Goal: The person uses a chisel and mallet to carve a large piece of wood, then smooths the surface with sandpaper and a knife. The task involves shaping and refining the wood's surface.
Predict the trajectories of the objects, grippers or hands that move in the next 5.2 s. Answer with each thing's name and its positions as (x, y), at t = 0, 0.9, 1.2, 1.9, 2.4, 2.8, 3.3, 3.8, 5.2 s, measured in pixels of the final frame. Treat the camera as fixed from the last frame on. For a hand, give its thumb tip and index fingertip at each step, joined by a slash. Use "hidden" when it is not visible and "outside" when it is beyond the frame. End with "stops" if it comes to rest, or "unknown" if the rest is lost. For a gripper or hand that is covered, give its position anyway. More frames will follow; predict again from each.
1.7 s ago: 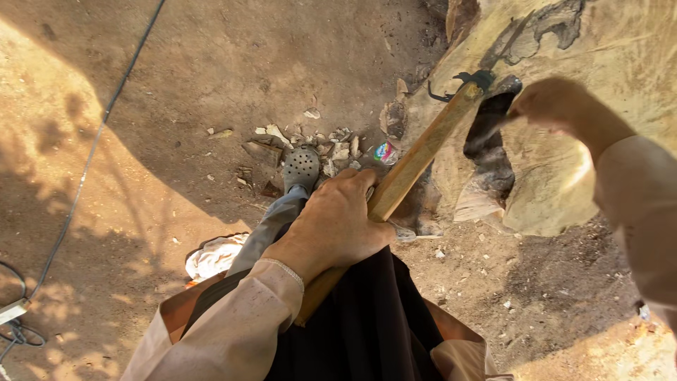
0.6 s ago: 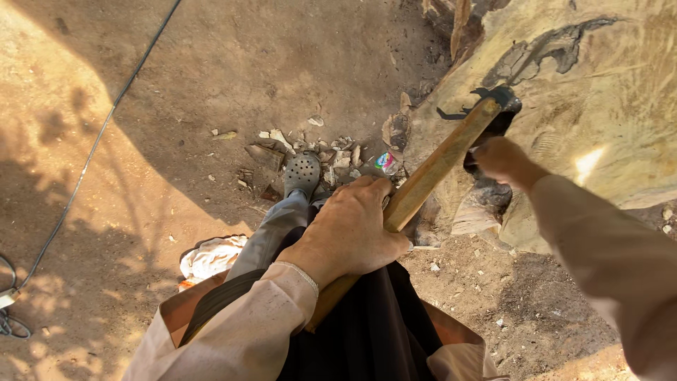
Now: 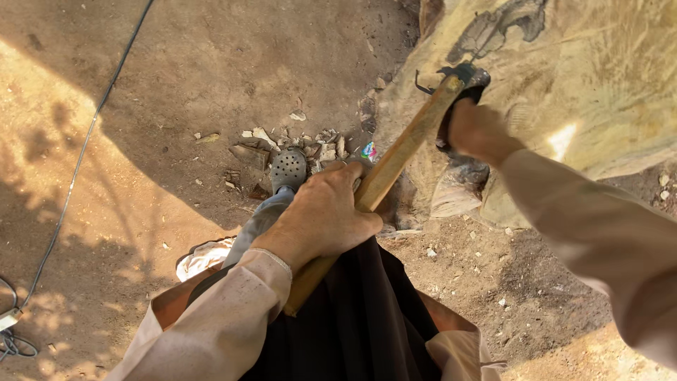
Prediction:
long wooden-handled chisel: (400, 155) (427, 145) (428, 130) (414, 93) (419, 74) (423, 70) (431, 70) (433, 73) (414, 90)
brush with red-tipped handle: (475, 124) (495, 103) (479, 119) (471, 107) (460, 95) (467, 93) (471, 103) (471, 101) (407, 131)
left hand: (374, 222)/(363, 189) (395, 211)/(386, 178) (397, 184)/(391, 157) (385, 139)/(383, 119) (388, 117)/(384, 101) (394, 113)/(389, 96) (401, 113)/(396, 95) (403, 116)/(398, 99) (392, 123)/(390, 108)
right hand: (470, 118)/(481, 126) (502, 93)/(502, 102) (478, 109)/(483, 120) (475, 121)/(474, 117) (467, 99)/(465, 96) (475, 81)/(467, 88) (481, 98)/(490, 99) (481, 93)/(507, 80) (412, 141)/(411, 142)

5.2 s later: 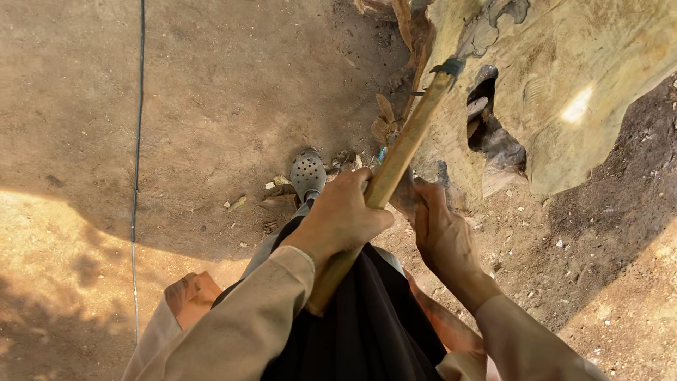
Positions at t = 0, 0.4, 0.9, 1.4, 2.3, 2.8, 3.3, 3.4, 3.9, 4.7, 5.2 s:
long wooden-handled chisel: (404, 148) (425, 197) (388, 264) (366, 281) (304, 236) (265, 220) (253, 220) (245, 224) (239, 241) (220, 234) (227, 234)
brush with red-tipped handle: (410, 190) (421, 223) (409, 214) (403, 220) (373, 194) (345, 191) (344, 188) (333, 191) (344, 197) (337, 213) (407, 193)
left hand: (389, 218)/(376, 185) (405, 277)/(382, 232) (384, 335)/(365, 298) (362, 353)/(343, 315) (287, 313)/(271, 266) (240, 293)/(239, 251) (229, 286)/(231, 252) (225, 288)/(228, 251) (217, 302)/(221, 272) (193, 295)/(203, 268) (198, 296)/(209, 268)
right hand: (425, 206)/(424, 204) (433, 214)/(430, 211) (415, 224)/(418, 220) (404, 225)/(408, 221) (373, 220)/(379, 227) (346, 207)/(352, 216) (340, 201)/(346, 208) (332, 208)/(341, 209) (344, 215)/(350, 218) (339, 207)/(330, 227) (400, 208)/(394, 218)

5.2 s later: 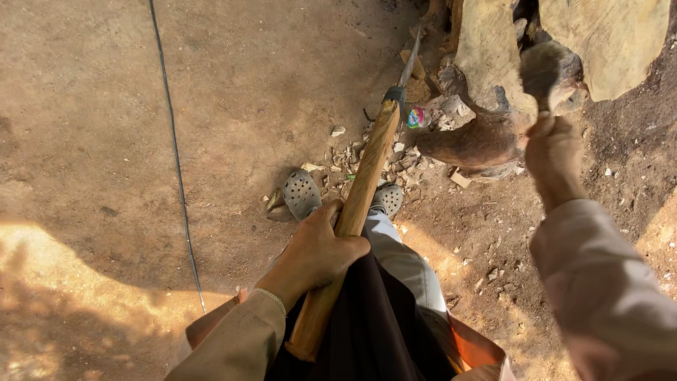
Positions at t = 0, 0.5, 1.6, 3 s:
long wooden-handled chisel: (370, 167) (400, 157) (652, 111) outside
brush with red-tipped handle: (543, 95) (530, 122) outside hidden
left hand: (358, 245)/(348, 219) (381, 248)/(363, 211) (636, 197)/(605, 169) (533, 147)/(541, 102)
right hand: (538, 115)/(524, 134) (541, 132)/(549, 167) (631, 123)/(618, 119) (607, 104)/(618, 84)

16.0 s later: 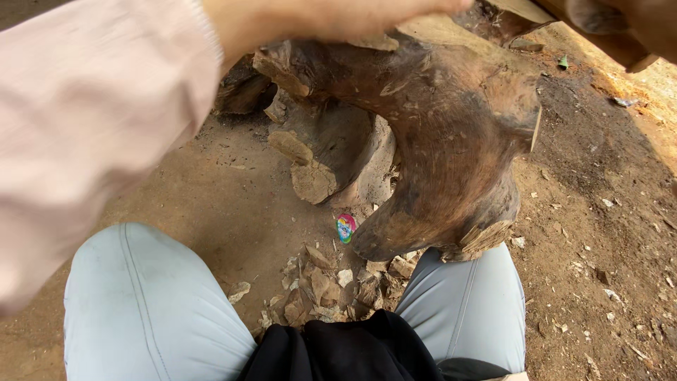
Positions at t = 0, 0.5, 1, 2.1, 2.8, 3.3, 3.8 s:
round sandpaper disc: hidden outside outside (529, 34) (519, 21) (476, 5) (624, 80)

